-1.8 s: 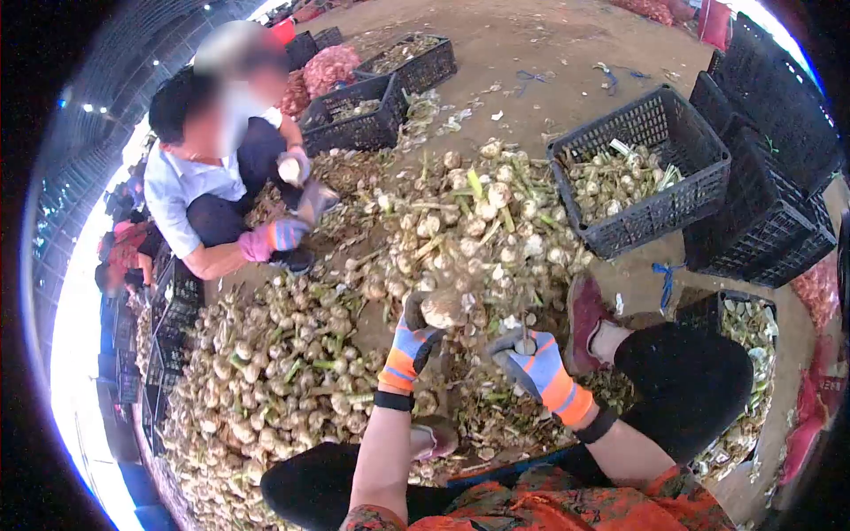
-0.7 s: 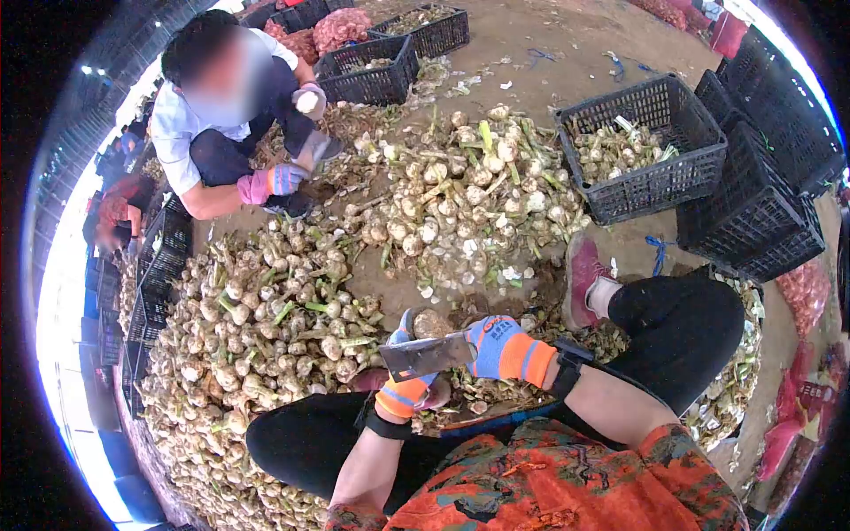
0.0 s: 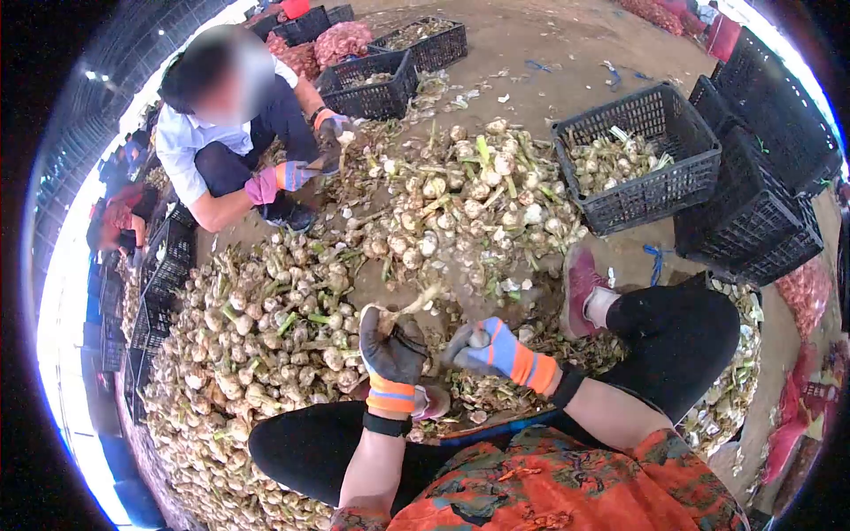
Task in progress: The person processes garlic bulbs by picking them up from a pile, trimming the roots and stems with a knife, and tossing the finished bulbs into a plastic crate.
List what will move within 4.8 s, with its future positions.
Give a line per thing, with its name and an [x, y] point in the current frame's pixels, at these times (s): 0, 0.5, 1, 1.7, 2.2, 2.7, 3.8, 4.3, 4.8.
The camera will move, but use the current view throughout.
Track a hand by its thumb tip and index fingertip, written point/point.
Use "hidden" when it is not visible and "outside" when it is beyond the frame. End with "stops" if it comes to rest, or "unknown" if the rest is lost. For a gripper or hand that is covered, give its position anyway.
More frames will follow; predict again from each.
cleaver knife: [467, 337] [542, 233] [535, 241] [428, 357] [436, 367] [445, 364] [519, 269] [538, 243] [453, 292]
garlic bulb: hidden hidden [400, 259] [434, 322] [436, 339] [436, 343] [296, 311] hidden hidden
left hand: [376, 311]/[380, 308] [318, 281]/[322, 268] [390, 258]/[396, 256] [429, 323]/[425, 302] [440, 340]/[437, 325] [450, 351]/[439, 333] [289, 344]/[297, 320] [428, 258]/[426, 234] [432, 257]/[428, 241]
right hand: [458, 354]/[451, 355] [507, 291]/[503, 295] [494, 284]/[491, 284] [480, 368]/[484, 347] [478, 377]/[481, 357] [477, 373]/[476, 353] [497, 305]/[497, 314] [497, 295]/[501, 301] [485, 312]/[490, 302]

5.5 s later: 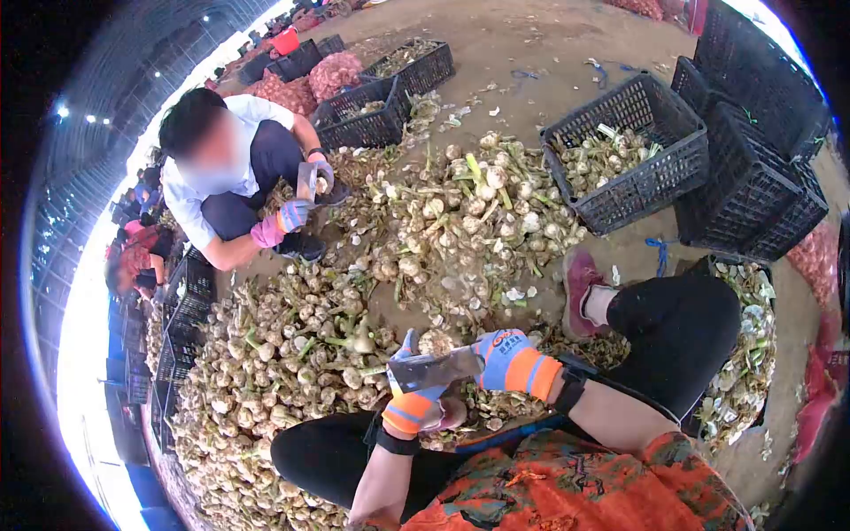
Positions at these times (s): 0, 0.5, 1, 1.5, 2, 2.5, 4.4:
cleaver knife: [438, 369] [485, 300] [497, 313] [515, 251] [516, 259] [501, 244] [511, 264]
garlic bulb: [436, 345] [387, 320] [314, 337] hidden hidden hidden hidden
garlic bulb: hidden hidden hidden hidden [403, 257] [394, 276] [255, 366]
left hand: [439, 350]/[428, 327] [395, 321]/[392, 311] [316, 344]/[317, 331] [424, 271]/[400, 264] [431, 280]/[413, 261] [380, 275]/[390, 266] [265, 373]/[273, 339]
right hand: [480, 374]/[482, 356] [472, 328]/[471, 322] [496, 313]/[491, 315] [488, 288]/[482, 297] [481, 308]/[478, 307] [479, 296]/[476, 296] [484, 313]/[480, 315]

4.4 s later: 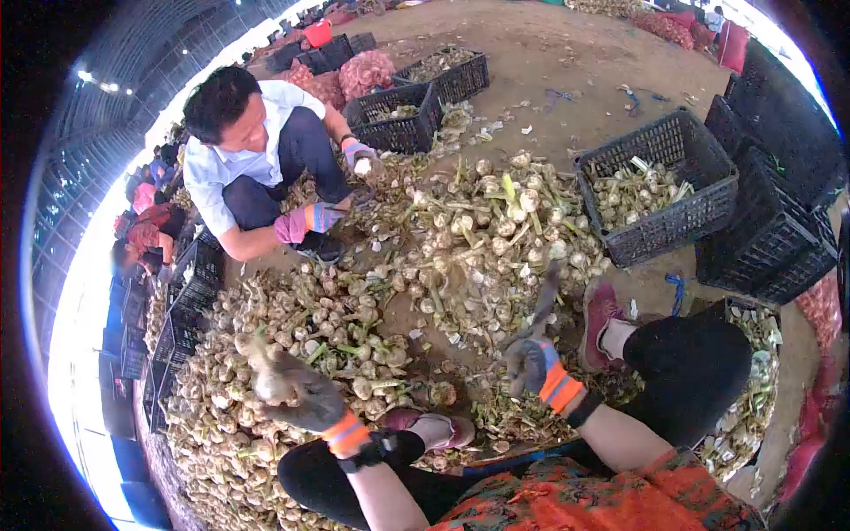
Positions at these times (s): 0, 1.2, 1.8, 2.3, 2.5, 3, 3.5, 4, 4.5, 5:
cleaver knife: [545, 303] [460, 373] [450, 408] [517, 333] [497, 364] [583, 275] [569, 316] [490, 334] [454, 401] [511, 328]
garlic bulb with green stem: hidden [460, 342] [459, 383] [436, 370] [419, 363] [237, 386] hidden hidden hidden hidden
garlic bulb: hidden hidden hidden hidden hidden hidden [418, 299] [432, 314] [465, 370] [469, 393]
left hand: [282, 392]/[293, 356] [453, 341]/[452, 321] [464, 386]/[456, 365] [455, 373]/[443, 358] [437, 364]/[439, 359] [269, 374]/[274, 355] [426, 315]/[408, 305] [430, 315]/[424, 304] [469, 372]/[465, 352] [482, 395]/[468, 368]
right hand: [513, 349]/[508, 350] [502, 388]/[505, 367] [497, 413]/[499, 397] [507, 361]/[510, 358] [488, 387]/[488, 384] [539, 324]/[542, 328] [535, 362]/[537, 360] [504, 353]/[504, 348] [504, 414]/[506, 395] [531, 364]/[537, 355]

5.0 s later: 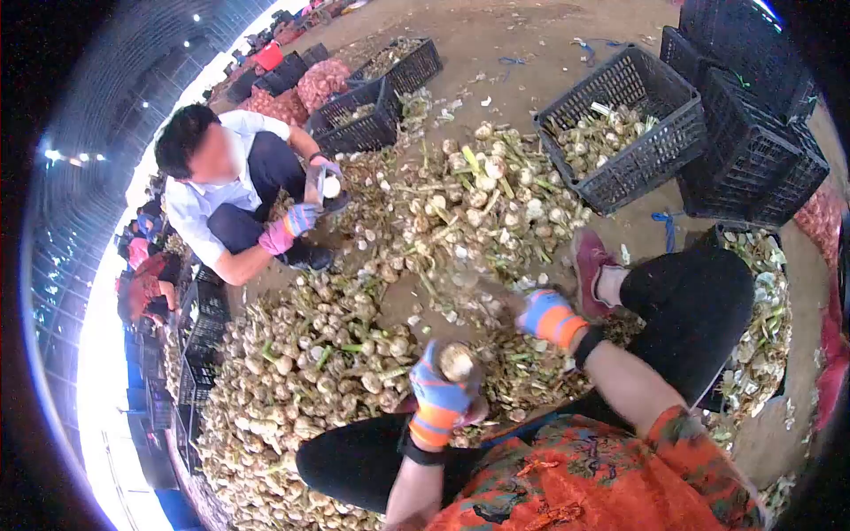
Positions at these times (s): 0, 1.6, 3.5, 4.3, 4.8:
cleaver knife: [494, 292] [545, 233] hidden hidden [318, 414]
left hand: [469, 361]/[448, 336] [416, 292]/[412, 283] [485, 349]/[484, 342] [478, 344]/[477, 338] [457, 334]/[461, 327]
right hand: [520, 324]/[526, 315] [517, 284]/[519, 289] [376, 459]/[421, 408] [487, 351]/[498, 340] [422, 375]/[412, 331]

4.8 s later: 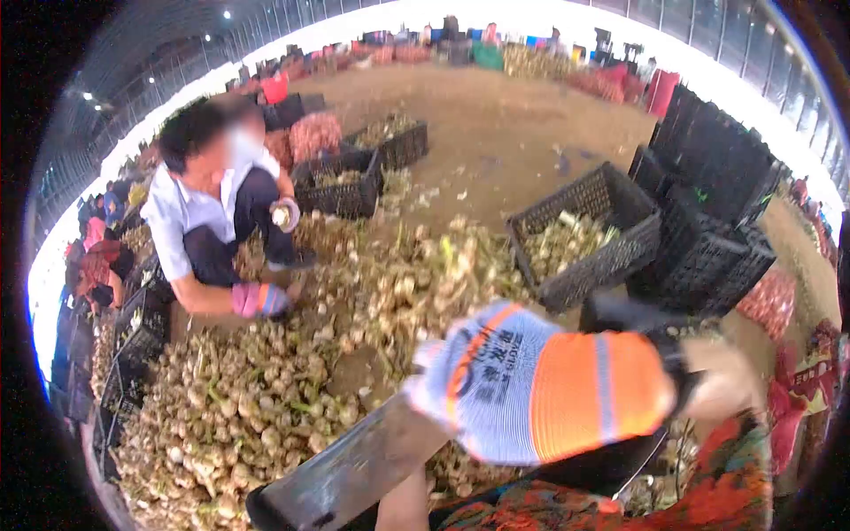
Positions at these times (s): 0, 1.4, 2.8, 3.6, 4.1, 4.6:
cleaver knife: [356, 465] [430, 439] [544, 339] [590, 309] [574, 317] [475, 374]
garlic bulb: hidden [428, 413] [284, 407] hidden hidden hidden
garlic bulb: hidden hidden hidden hidden [470, 387] [419, 397]
left hand: [418, 409]/[421, 404] [434, 416]/[423, 401] [297, 415]/[301, 404] [459, 329]/[452, 318] [469, 383]/[469, 377] [423, 399]/[421, 384]
right hand: [473, 425]/[463, 388] [471, 443]/[470, 425] [520, 365]/[516, 373] [540, 347]/[538, 363] [530, 356]/[535, 357] [483, 406]/[487, 388]

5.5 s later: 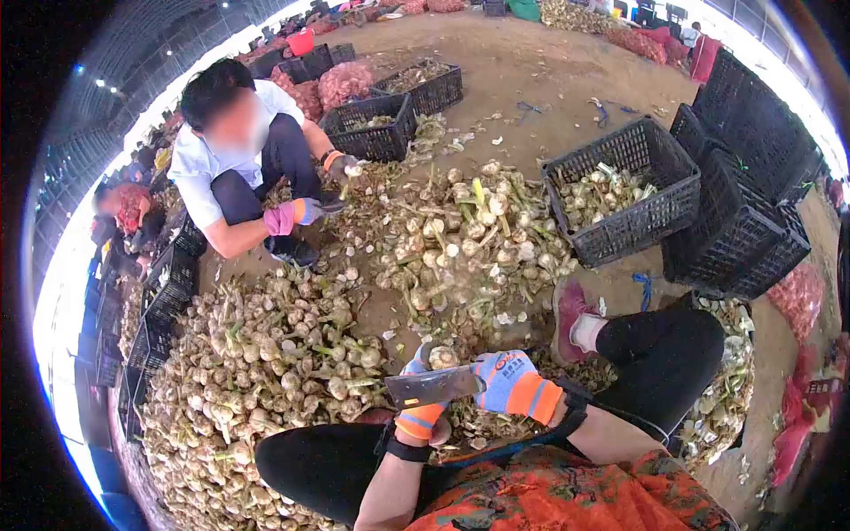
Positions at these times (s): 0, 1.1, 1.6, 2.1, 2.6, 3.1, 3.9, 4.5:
cleaver knife: [436, 385] [463, 364] [571, 279] [577, 263] [578, 275] [507, 309] [447, 393] [448, 396]
garlic bulb: [444, 358] [406, 354] hidden hidden hidden hidden hidden hidden
garlic bulb: hidden hidden hidden hidden hidden [465, 354] [442, 366] [447, 370]
left hand: [443, 357]/[443, 345] [421, 356]/[425, 353] [386, 326]/[381, 320] [485, 367]/[473, 354] [468, 319]/[445, 300] [465, 362]/[457, 337] [438, 364]/[439, 352] [461, 382]/[449, 360]
right hand: [478, 396]/[479, 375] [466, 379]/[466, 375] [528, 319]/[527, 322] [535, 301]/[534, 308] [531, 323]/[538, 317] [488, 339]/[481, 330] [490, 397]/[491, 379] [487, 400]/[487, 382]

